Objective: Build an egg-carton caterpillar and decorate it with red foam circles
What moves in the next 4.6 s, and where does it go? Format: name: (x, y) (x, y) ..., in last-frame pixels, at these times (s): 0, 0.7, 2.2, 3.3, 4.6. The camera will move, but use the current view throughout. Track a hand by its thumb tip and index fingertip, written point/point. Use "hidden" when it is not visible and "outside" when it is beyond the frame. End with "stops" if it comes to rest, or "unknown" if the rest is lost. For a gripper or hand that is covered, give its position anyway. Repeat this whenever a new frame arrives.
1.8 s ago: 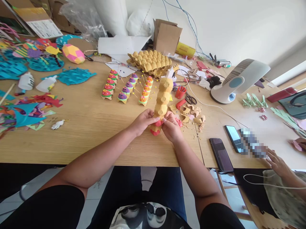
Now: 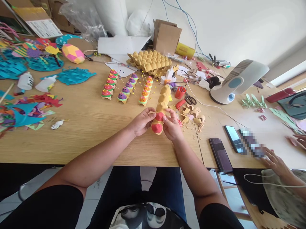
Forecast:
left hand: (157, 115)/(154, 112) (159, 119)/(161, 111) (157, 115)/(160, 111) (154, 112)/(154, 111) (150, 109)/(162, 112)

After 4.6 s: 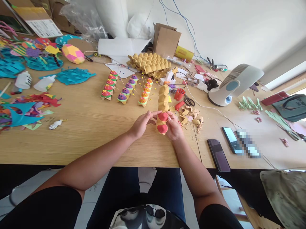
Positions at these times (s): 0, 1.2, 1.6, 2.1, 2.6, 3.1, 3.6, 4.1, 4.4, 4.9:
left hand: (150, 110)/(162, 113) (156, 114)/(155, 110) (157, 114)/(152, 112) (157, 115)/(153, 111) (159, 118)/(153, 112) (159, 120)/(153, 112) (159, 118)/(153, 112) (159, 117)/(154, 114) stops
right hand: (167, 116)/(168, 113) (163, 118)/(165, 115) (163, 118)/(163, 114) (162, 118)/(164, 114) (161, 119)/(164, 114) (159, 120)/(162, 113) (158, 122)/(161, 114) (161, 120)/(162, 116) stops

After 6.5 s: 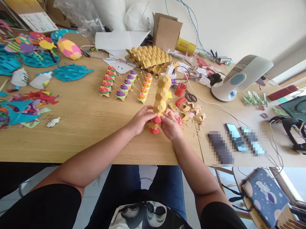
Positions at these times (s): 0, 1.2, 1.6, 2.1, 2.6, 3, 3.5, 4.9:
left hand: (158, 114)/(155, 109) (159, 115)/(156, 110) (158, 114)/(156, 110) (157, 113)/(155, 109) (157, 114)/(156, 107) (157, 115)/(156, 107) (157, 113)/(157, 105) (159, 114)/(156, 103)

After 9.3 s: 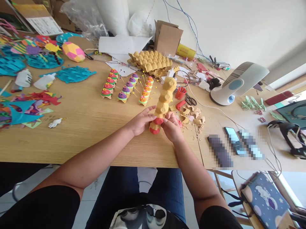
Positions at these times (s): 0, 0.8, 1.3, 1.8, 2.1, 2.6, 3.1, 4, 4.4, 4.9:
yellow egg-carton strip with two red tops: (163, 106) (161, 110) (161, 109) (161, 111) (161, 111) (161, 109) (162, 111) stops

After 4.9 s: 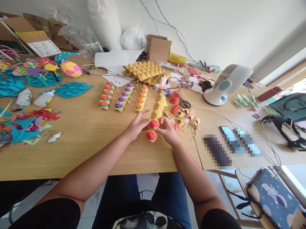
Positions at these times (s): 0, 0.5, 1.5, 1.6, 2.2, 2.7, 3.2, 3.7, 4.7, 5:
yellow egg-carton strip with two red tops: (156, 118) (156, 118) (153, 127) stops
small bag of red foam clay: (175, 127) (175, 127) (171, 126) (171, 126) (161, 126) (158, 127) (157, 128) (158, 123) (157, 127) (166, 120)
left hand: (151, 119)/(149, 111) (155, 123)/(152, 114) (151, 122)/(150, 123) (151, 122)/(151, 123) (152, 120)/(152, 120) (154, 122)/(155, 124) (156, 127)/(157, 127) (154, 123)/(156, 119) (153, 122)/(155, 122) (140, 109)/(143, 114)
right hand: (154, 128)/(162, 124) (155, 124)/(163, 124) (167, 123)/(171, 119) (168, 124)/(172, 120) (155, 124)/(159, 119) (154, 128)/(154, 121) (155, 130)/(152, 123) (155, 124)/(157, 121) (152, 128)/(156, 125) (163, 119)/(166, 119)

